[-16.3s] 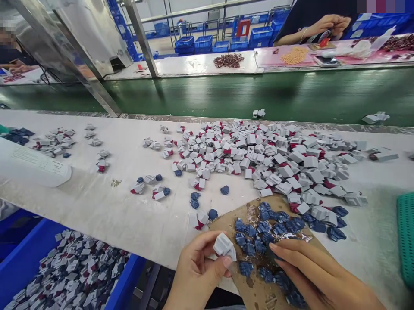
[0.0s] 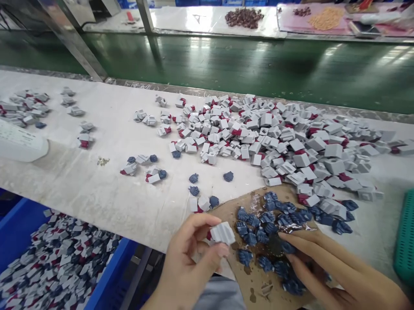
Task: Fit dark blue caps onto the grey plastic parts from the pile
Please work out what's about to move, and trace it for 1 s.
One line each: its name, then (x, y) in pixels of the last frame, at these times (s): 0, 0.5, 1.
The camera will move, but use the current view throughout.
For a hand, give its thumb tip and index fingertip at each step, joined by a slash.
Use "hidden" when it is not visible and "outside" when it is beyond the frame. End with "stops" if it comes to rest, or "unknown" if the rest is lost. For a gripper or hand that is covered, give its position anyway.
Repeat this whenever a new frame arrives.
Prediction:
grey plastic part with red tip: (221, 233) (261, 270) (243, 259)
left hand: (230, 241)/(220, 228) (280, 279)/(268, 275) (248, 273)/(256, 235)

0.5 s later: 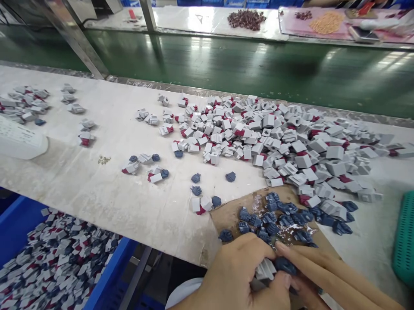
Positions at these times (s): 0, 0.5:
grey plastic part with red tip: (265, 270) (246, 259)
left hand: (284, 279)/(272, 274) (252, 272)/(259, 235)

